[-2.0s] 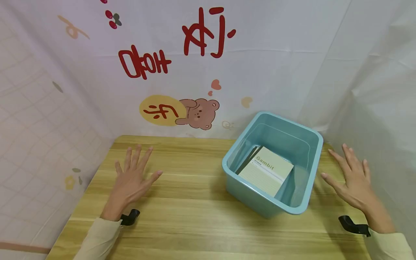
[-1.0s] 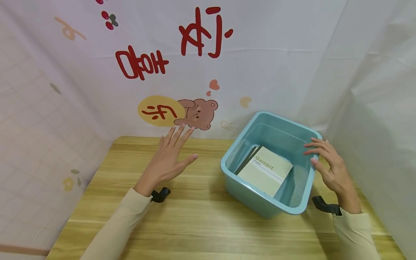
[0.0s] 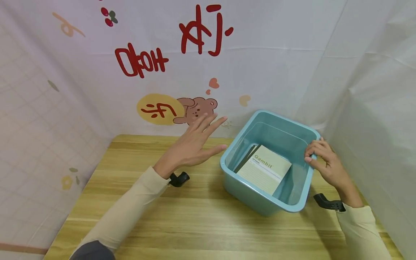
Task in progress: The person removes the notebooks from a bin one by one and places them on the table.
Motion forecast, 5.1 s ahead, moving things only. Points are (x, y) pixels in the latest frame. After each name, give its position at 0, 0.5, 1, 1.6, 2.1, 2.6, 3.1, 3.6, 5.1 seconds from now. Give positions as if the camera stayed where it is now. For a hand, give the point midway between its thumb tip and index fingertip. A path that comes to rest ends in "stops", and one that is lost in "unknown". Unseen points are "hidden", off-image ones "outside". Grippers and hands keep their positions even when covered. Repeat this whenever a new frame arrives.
left hand: (226, 133) (250, 131) (280, 129) (303, 133) (300, 140) (294, 148) (292, 155) (289, 163) (288, 162)

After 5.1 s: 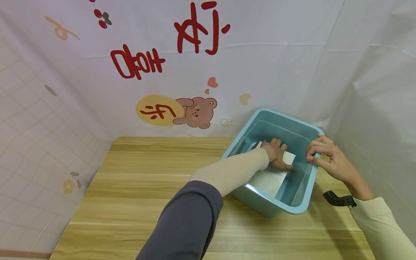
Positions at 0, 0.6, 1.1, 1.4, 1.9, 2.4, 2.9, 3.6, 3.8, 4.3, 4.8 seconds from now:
cream Gambit notebook: (269, 171) (273, 168) (274, 162) (272, 155) (271, 142) (263, 124) (230, 112) (189, 136) (183, 144) (180, 159) (181, 160)
left hand: (291, 161) (294, 156) (297, 149) (295, 141) (296, 122) (287, 94) (250, 78) (203, 110) (197, 120) (193, 137) (195, 137)

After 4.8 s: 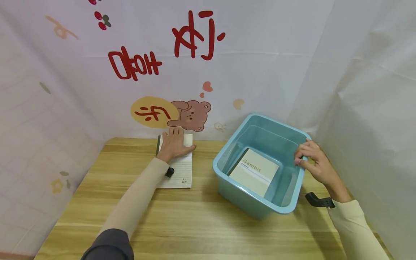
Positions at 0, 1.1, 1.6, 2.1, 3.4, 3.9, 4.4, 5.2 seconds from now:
left hand: (188, 139) (193, 142) (204, 135) (218, 128) (271, 112) (286, 130) (287, 142) (286, 150)

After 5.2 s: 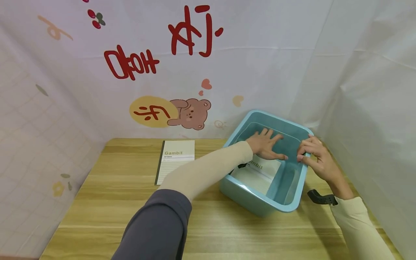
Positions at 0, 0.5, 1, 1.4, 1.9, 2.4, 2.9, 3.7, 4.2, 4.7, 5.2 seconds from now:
cream Gambit notebook: (255, 172) (255, 172) (255, 172) (255, 172) (258, 171) (260, 169) (263, 165) (262, 153) (264, 139) (261, 129) (241, 118)
left hand: (288, 147) (286, 165) (282, 164) (282, 163) (280, 164) (279, 160) (283, 152) (284, 137) (287, 121) (285, 103) (265, 87)

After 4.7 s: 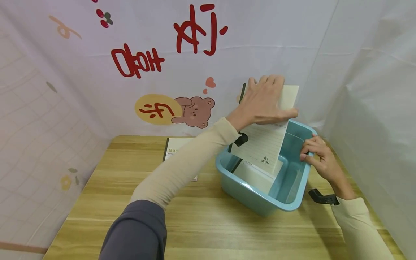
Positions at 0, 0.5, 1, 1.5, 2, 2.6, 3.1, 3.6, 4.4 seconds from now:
cream Gambit notebook: (265, 126) (245, 116) (201, 121) (169, 133) (142, 147) (136, 154) (141, 154) (144, 156) (140, 159)
left hand: (288, 101) (269, 85) (220, 92) (181, 108) (153, 124) (148, 135) (155, 135) (158, 139) (162, 132)

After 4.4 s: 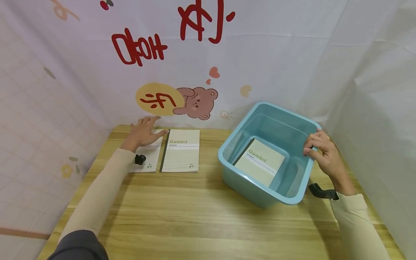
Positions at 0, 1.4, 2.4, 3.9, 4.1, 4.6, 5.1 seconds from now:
left hand: (163, 124) (208, 114) (251, 108) (294, 128) (295, 133) (294, 139) (288, 153)

